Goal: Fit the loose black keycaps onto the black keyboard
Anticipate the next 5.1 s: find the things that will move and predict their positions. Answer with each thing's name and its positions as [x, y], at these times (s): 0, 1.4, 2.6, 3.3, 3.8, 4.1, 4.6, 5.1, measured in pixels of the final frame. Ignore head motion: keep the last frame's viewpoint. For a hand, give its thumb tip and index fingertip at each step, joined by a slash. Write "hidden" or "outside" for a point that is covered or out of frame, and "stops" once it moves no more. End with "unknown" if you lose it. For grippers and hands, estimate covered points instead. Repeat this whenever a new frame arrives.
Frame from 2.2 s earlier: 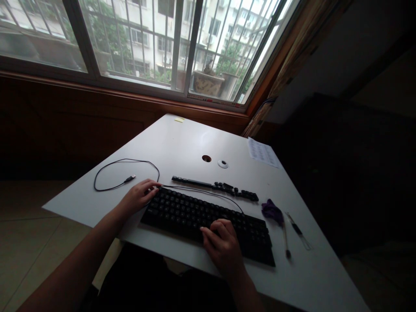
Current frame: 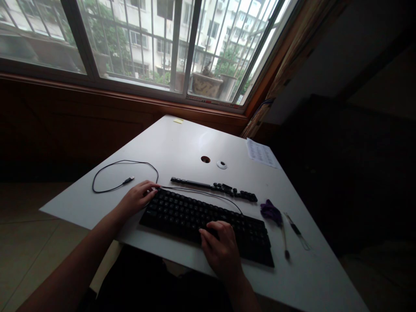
black keycap: [215, 185] [216, 184] [214, 184] [207, 231] stops
right hand: [206, 235]/[201, 231] [220, 189]/[216, 183] [216, 185]/[214, 183] [209, 234]/[206, 230] [209, 235]/[204, 231] stops

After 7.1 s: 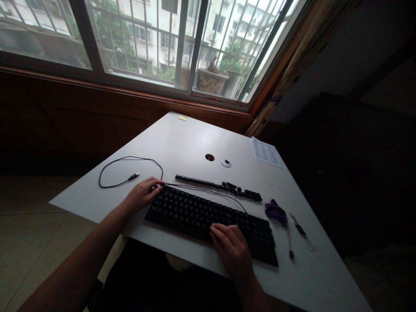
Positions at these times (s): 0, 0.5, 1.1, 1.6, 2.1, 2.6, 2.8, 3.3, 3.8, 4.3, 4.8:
right hand: [215, 235]/[210, 228] [216, 234]/[210, 229] [215, 233]/[209, 228] [214, 234]/[208, 228] [220, 233]/[214, 226] [220, 232]/[215, 224] [220, 231]/[216, 222] [210, 220]/[216, 205] [209, 221]/[211, 207] stops

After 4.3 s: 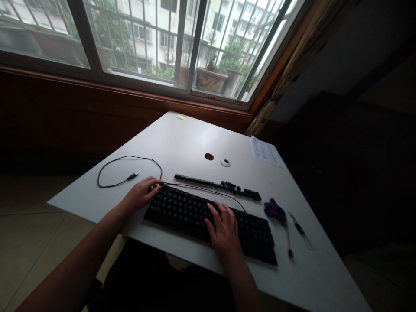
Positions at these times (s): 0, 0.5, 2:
right hand: [208, 220]/[209, 205] [205, 221]/[210, 205] [216, 221]/[214, 206]

